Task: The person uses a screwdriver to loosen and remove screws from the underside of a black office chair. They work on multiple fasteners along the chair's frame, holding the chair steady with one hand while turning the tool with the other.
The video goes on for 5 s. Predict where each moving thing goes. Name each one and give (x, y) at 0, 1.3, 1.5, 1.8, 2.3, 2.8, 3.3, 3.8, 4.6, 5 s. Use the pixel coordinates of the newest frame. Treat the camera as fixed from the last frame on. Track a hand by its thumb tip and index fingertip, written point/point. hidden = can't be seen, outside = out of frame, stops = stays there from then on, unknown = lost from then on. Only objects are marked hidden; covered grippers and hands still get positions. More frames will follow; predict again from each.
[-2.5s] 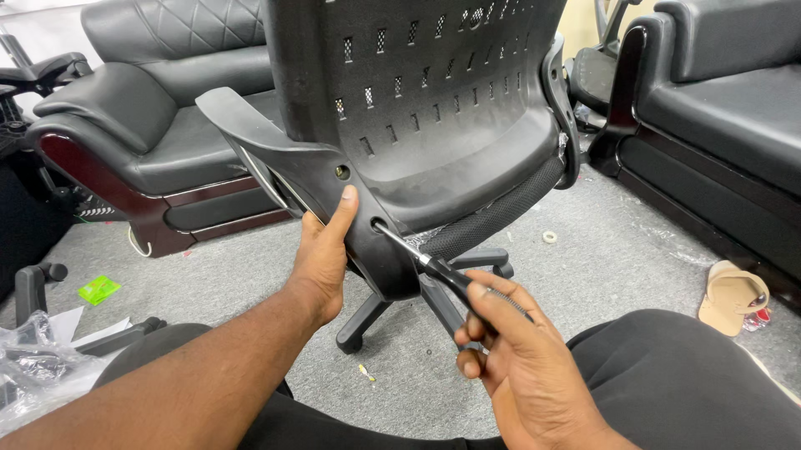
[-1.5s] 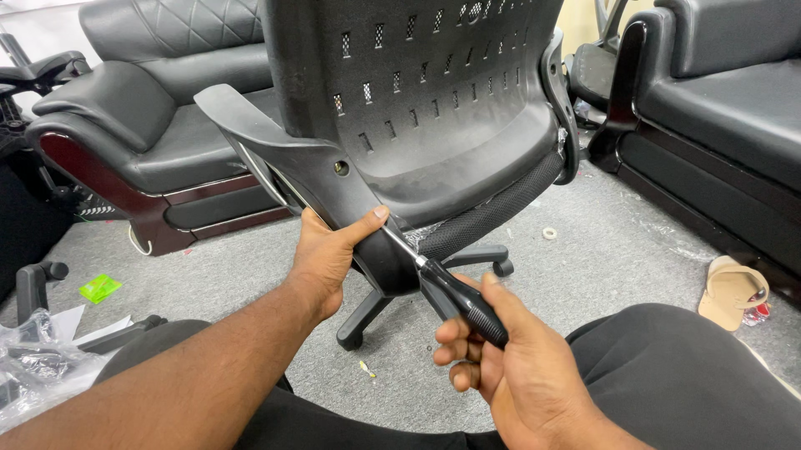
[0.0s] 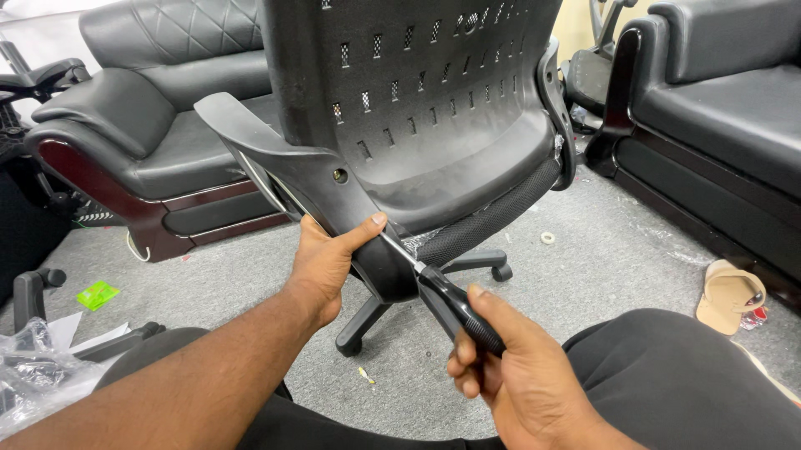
black-handled screwdriver: (442, 290) (449, 288) (445, 291) (452, 290) (456, 273) (454, 276) (448, 283) (441, 283) (444, 290) (446, 290)
right hand: (481, 291)/(456, 323) (516, 274)/(457, 295) (478, 278)/(447, 288) (525, 269)/(457, 283) (531, 276)/(471, 281) (520, 278)/(470, 287) (497, 272)/(459, 312) (474, 283)/(453, 295) (484, 281)/(459, 333) (502, 271)/(453, 299)

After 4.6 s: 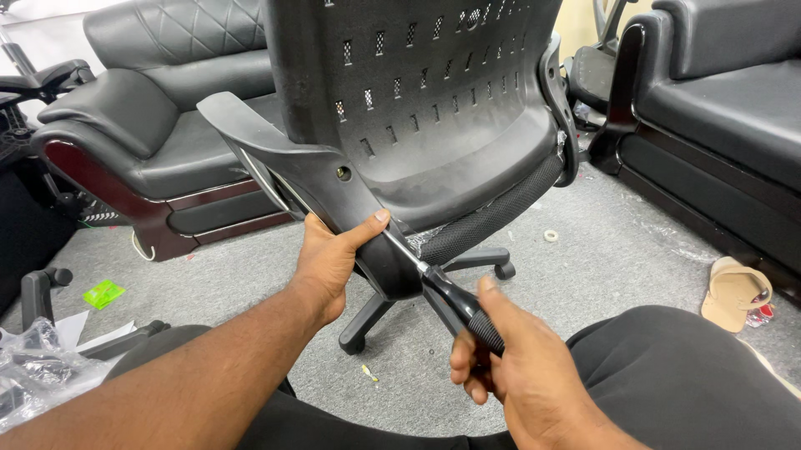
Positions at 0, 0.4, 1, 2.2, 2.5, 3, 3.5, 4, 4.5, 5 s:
black-handled screwdriver: (446, 288) (448, 287) (446, 287) (447, 279) (446, 289) (458, 277) (460, 288) (478, 284) (484, 287) (474, 281)
left hand: (387, 219)/(349, 213) (386, 220)/(348, 212) (388, 220)/(348, 213) (385, 219)/(346, 210) (386, 218)/(348, 213) (388, 218)/(349, 214) (395, 216)/(359, 210) (392, 212)/(358, 208) (391, 210)/(355, 203) (389, 203)/(350, 205)
right hand: (486, 279)/(461, 330) (504, 268)/(455, 297) (495, 268)/(455, 288) (482, 288)/(467, 298) (485, 281)/(451, 295) (547, 265)/(476, 282) (514, 278)/(474, 313) (526, 270)/(480, 313) (529, 269)/(481, 314) (518, 270)/(474, 320)

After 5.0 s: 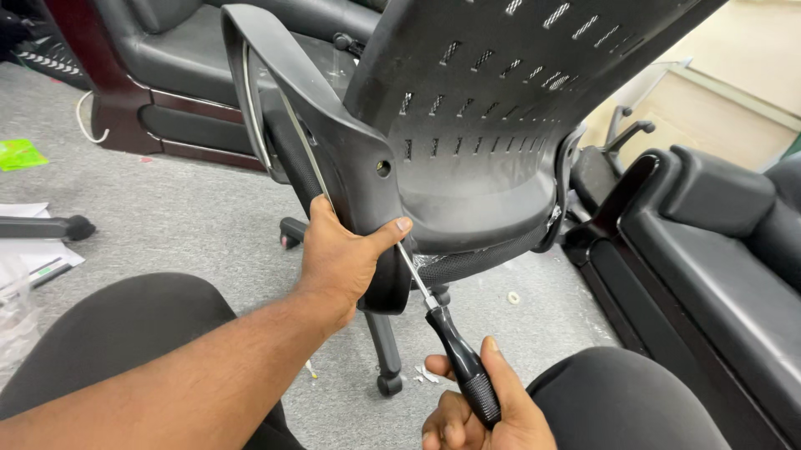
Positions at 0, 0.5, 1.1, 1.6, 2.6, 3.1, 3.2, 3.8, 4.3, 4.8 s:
black-handled screwdriver: (448, 331) (430, 328) (426, 318) (411, 328) (417, 332) (429, 321) (434, 323) (432, 321) (420, 313) (437, 324)
black office chair with slotted backrest: (434, 171) (453, 177) (415, 167) (412, 165) (416, 172) (415, 170) (415, 168) (413, 170) (409, 169) (432, 169)
left hand: (405, 222)/(359, 202) (401, 226)/(365, 205) (377, 226)/(330, 206) (374, 228)/(327, 208) (383, 229)/(333, 207) (381, 229)/(332, 208) (381, 229)/(331, 207) (379, 229)/(329, 208) (374, 225)/(328, 205) (401, 223)/(354, 208)
right hand: (494, 340)/(433, 370) (473, 333)/(412, 369) (480, 316)/(423, 359) (454, 331)/(417, 339) (461, 336)/(422, 326) (478, 324)/(418, 357) (481, 328)/(421, 322) (471, 321)/(433, 331) (453, 311)/(441, 365) (473, 332)/(431, 339)

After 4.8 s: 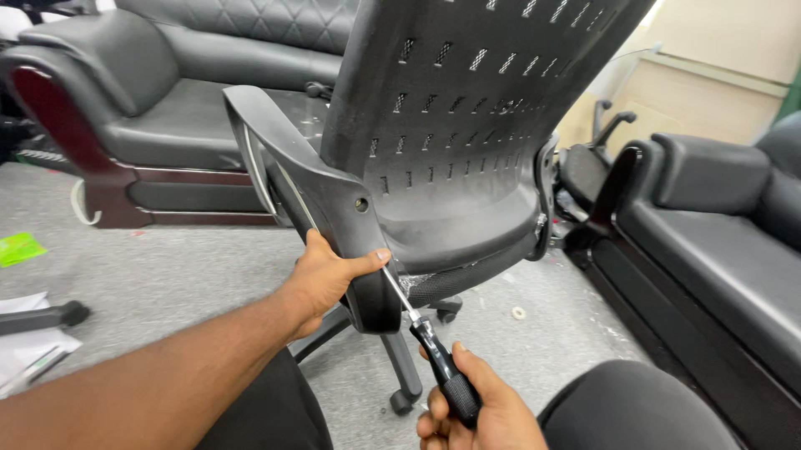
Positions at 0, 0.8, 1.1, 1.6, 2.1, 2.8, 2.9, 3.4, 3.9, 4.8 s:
black-handled screwdriver: (429, 342) (427, 342) (423, 338) (422, 341) (420, 340) (387, 344) (385, 343) (397, 333) (404, 326) (411, 313)
black office chair with slotted backrest: (408, 202) (415, 212) (411, 211) (409, 206) (413, 210) (386, 202) (382, 207) (361, 214) (350, 207) (344, 199)
left hand: (386, 254)/(343, 245) (400, 258)/(359, 251) (396, 260)/(354, 257) (396, 255)/(356, 251) (386, 257)/(352, 246) (335, 262)/(300, 244) (335, 263)/(300, 244) (332, 270)/(291, 258) (326, 269)/(273, 257) (326, 263)/(265, 250)
right hand: (462, 345)/(426, 357) (452, 348)/(431, 380) (446, 341)/(428, 388) (445, 347)/(426, 376) (451, 339)/(415, 356) (411, 337)/(394, 362) (412, 336)/(397, 365) (415, 327)/(414, 355) (444, 312)/(402, 318) (439, 294)/(449, 349)

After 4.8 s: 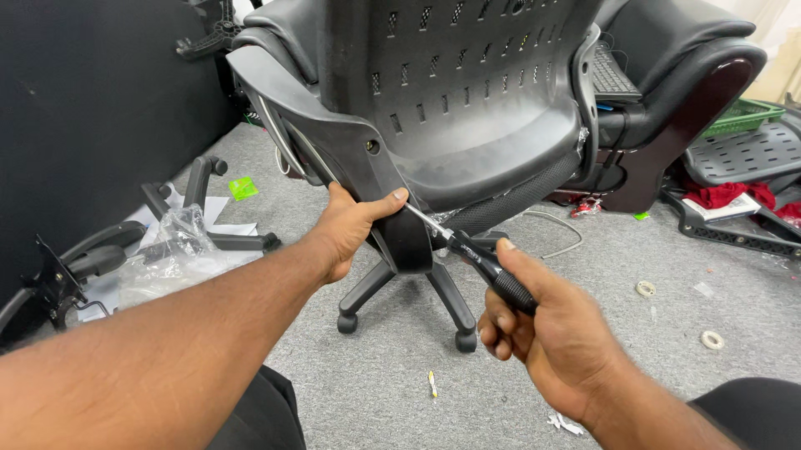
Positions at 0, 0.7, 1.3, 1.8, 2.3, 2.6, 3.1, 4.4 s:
black-handled screwdriver: (469, 251) (462, 269) (474, 262) (460, 272) (464, 268) (463, 276) (461, 293) (463, 288)
black office chair with slotted backrest: (434, 135) (444, 139) (442, 132) (441, 133) (439, 132) (443, 135) (463, 142) (462, 138)
left hand: (405, 197)/(365, 186) (413, 199)/(372, 185) (414, 191)/(370, 189) (415, 192)/(371, 187) (416, 195)/(369, 192) (417, 197)/(373, 187) (420, 203)/(385, 195) (424, 197)/(391, 187)
right hand: (508, 235)/(509, 298) (503, 260)/(468, 295) (563, 246)/(480, 256) (493, 268)/(469, 302) (532, 255)/(481, 272) (507, 274)/(474, 277) (509, 300)/(481, 307) (511, 300)/(481, 295)

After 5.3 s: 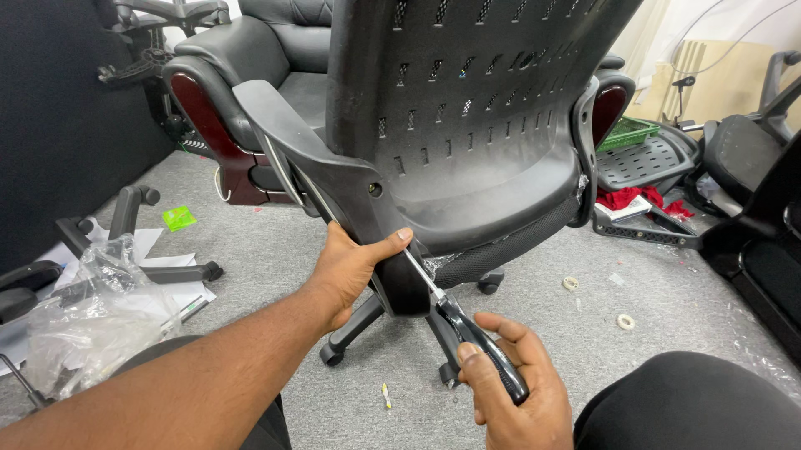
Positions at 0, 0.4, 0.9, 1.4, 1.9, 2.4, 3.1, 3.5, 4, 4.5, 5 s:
right hand: (471, 346)/(479, 324) (490, 337)/(467, 326) (498, 330)/(463, 326) (502, 323)/(461, 336) (462, 334)/(476, 312) (471, 334)/(484, 312) (495, 336)/(469, 329) (473, 344)/(484, 325) (480, 341)/(487, 326) (475, 339)/(478, 324) (486, 335)/(468, 328)

